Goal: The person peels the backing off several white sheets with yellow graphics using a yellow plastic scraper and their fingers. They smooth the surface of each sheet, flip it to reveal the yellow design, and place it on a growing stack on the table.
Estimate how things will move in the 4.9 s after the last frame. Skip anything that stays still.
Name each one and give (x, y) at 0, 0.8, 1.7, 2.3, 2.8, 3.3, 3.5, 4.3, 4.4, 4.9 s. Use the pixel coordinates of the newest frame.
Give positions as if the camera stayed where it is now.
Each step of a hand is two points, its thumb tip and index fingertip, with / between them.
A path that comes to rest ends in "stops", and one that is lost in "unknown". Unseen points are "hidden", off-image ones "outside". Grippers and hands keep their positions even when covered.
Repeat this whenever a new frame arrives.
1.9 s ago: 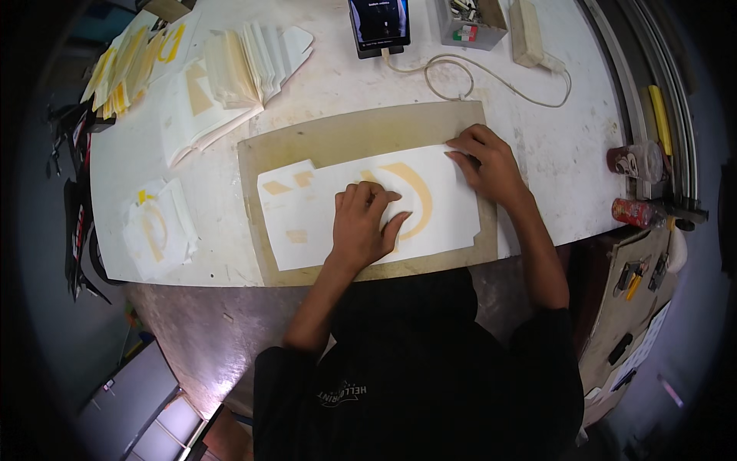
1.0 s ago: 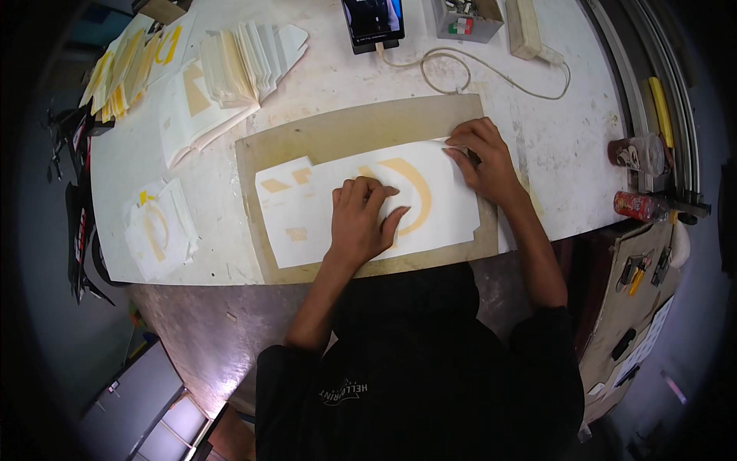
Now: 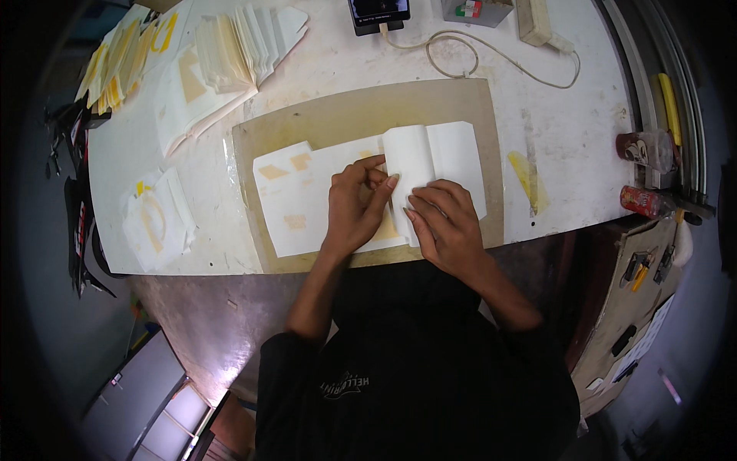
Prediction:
left hand: (395, 181)/(386, 163) (394, 190)/(385, 168) (385, 193)/(389, 173) (386, 193)/(391, 173) (386, 195)/(392, 162) (396, 153)/(397, 134) (397, 155)/(400, 136) (408, 188)/(406, 144) (407, 188)/(404, 144) (407, 195)/(404, 142)
right hand: (415, 214)/(414, 200) (421, 198)/(420, 184) (414, 182)/(418, 158) (413, 183)/(418, 158) (415, 185)/(412, 155) (416, 184)/(410, 154) (417, 183)/(411, 154) (431, 157)/(424, 143) (429, 160)/(422, 140) (464, 230)/(471, 201)

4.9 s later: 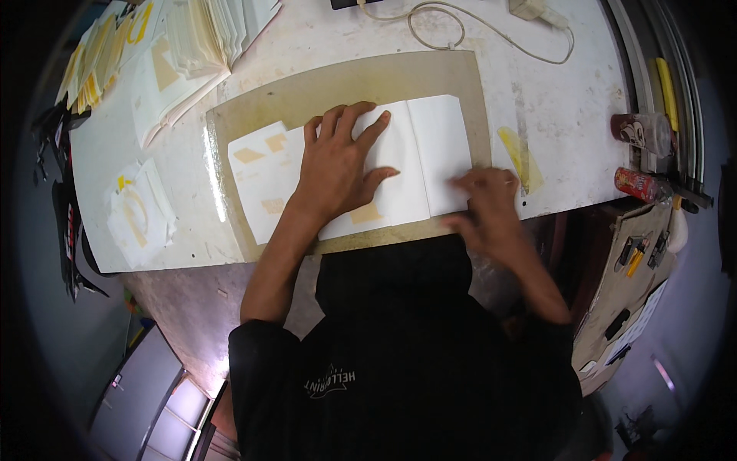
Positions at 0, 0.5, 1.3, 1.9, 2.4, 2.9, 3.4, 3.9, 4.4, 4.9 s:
white paper sheet with yellow lightning logo: (355, 168) (354, 169) (355, 176) (354, 167) (353, 167) (350, 171) (362, 169) (390, 169) stops
yellow plastic scraper: (519, 159) (444, 194) (418, 109) (438, 197) (458, 79) (499, 118) stops
left hand: (389, 173)/(384, 118) (398, 203)/(383, 111) (402, 211)/(381, 115) (402, 209)/(378, 111) (404, 207)/(377, 112) (405, 206)/(377, 113) (389, 204)/(351, 116) (352, 193)/(341, 171) (361, 187)/(351, 165) (363, 187)/(352, 165)
right hand: (451, 210)/(458, 178) (456, 207)/(456, 188) (430, 119)/(427, 100) (451, 201)/(446, 188) (468, 95)/(474, 77) (418, 175)/(431, 162) (419, 165)/(428, 175) (482, 163)/(490, 177) (482, 162)/(484, 167) (479, 176)/(490, 151)

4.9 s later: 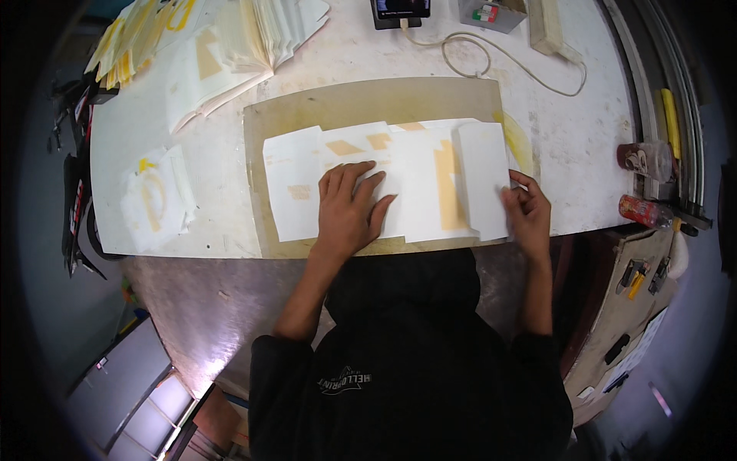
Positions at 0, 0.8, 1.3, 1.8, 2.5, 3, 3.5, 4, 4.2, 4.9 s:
white paper sheet with yellow lightning logo: (415, 184) (420, 184) (421, 185) (420, 185) (417, 184) (417, 185) (425, 186) (428, 186) stops
right hand: (495, 196)/(505, 175) (484, 237)/(506, 195) (489, 237)/(508, 196) (494, 236)/(507, 199) (498, 220)/(510, 200) (503, 212)/(508, 204) (505, 209)/(510, 206) (511, 210)/(513, 204) stops

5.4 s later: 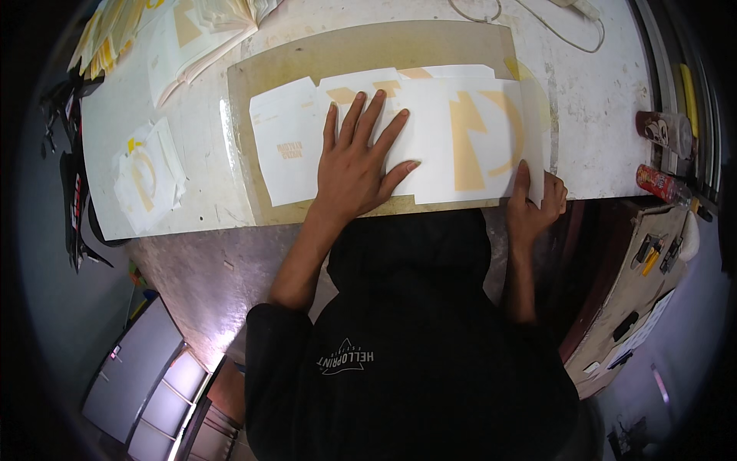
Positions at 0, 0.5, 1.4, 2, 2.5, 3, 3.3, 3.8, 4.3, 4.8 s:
left hand: (411, 161)/(403, 114) (415, 162)/(406, 114) (411, 156)/(403, 109) (409, 82)/(411, 70) (417, 80)/(411, 74) (417, 79)/(412, 67) (384, 134)/(384, 118) (404, 154)/(402, 134) (403, 153)/(394, 123) (407, 150)/(390, 100)
right hand: (522, 167)/(532, 165) (521, 169)/(530, 166) (524, 168)/(529, 165) (480, 213)/(529, 202) (434, 211)/(449, 201) (439, 207)/(443, 202) (476, 227)/(534, 219) (511, 192)/(580, 190) (525, 175)/(536, 169) (524, 185)/(539, 173)

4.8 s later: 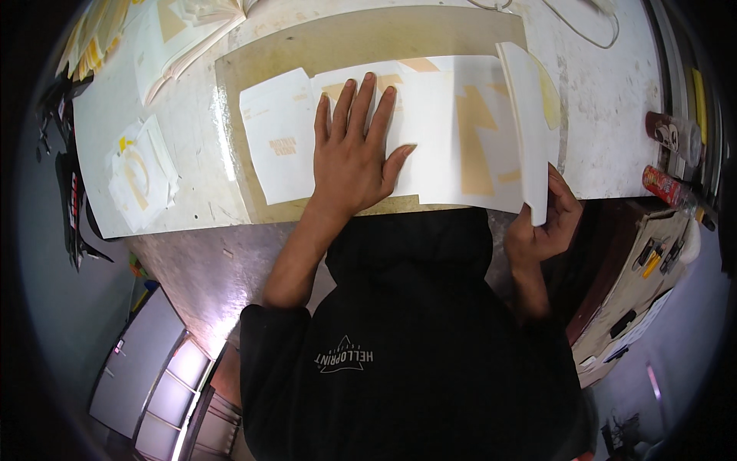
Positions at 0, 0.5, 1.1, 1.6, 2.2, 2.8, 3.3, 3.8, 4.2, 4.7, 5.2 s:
white paper sheet with yellow lightning logo: (438, 138) (345, 165) (346, 151) (351, 147) (349, 153) (335, 154) (333, 155) (334, 157) (336, 158) (328, 161) (329, 157)
left hand: (408, 144)/(390, 91) (396, 143)/(371, 89) (300, 134)/(339, 93) (304, 137)/(340, 100) (317, 136)/(350, 104) (316, 131)/(345, 102) (326, 130)/(352, 103) (327, 127)/(351, 103) (325, 129)/(350, 100) (250, 185)/(212, 172) (350, 164)/(339, 122)
right hand: (531, 187)/(548, 175) (368, 288)/(376, 224) (392, 137)/(408, 101) (413, 144)/(436, 100) (423, 148)/(424, 115) (386, 178)/(397, 133) (376, 175)/(402, 123) (371, 174)/(398, 117) (369, 172)/(384, 115) (369, 171)/(379, 116) (372, 165)/(381, 110)

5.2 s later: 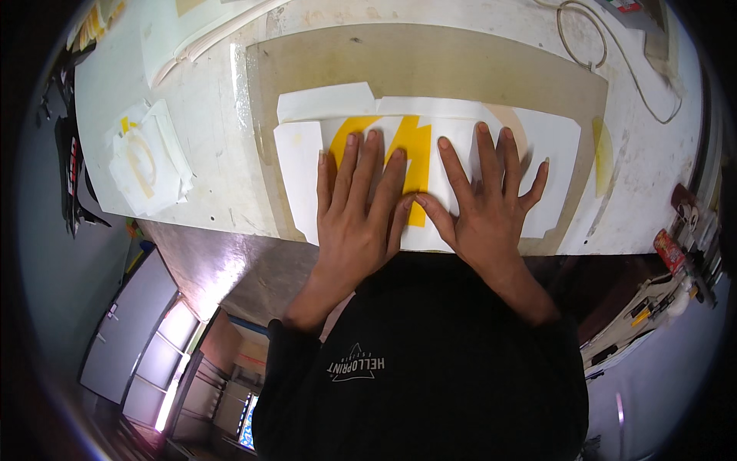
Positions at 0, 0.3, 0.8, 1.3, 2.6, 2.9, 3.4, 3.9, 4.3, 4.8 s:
yellow plastic scraper: (602, 156) (602, 156) (602, 156) (602, 156) (600, 152) (526, 220) (482, 224) (517, 113) (507, 116) (537, 227)
left hand: (402, 196)/(399, 151) (396, 187)/(392, 141) (395, 185)/(391, 139) (406, 186)/(407, 139) (447, 220)/(445, 151) (451, 233)/(447, 150) unknown
right hand: (422, 197)/(444, 142) (423, 195)/(444, 142) (423, 194)/(443, 141) (430, 191)/(445, 140) (578, 143)/(610, 139) (540, 215)/(546, 201) (483, 218)/(488, 202) (499, 102)/(508, 82) (501, 116)/(510, 95) (537, 223)/(548, 211)

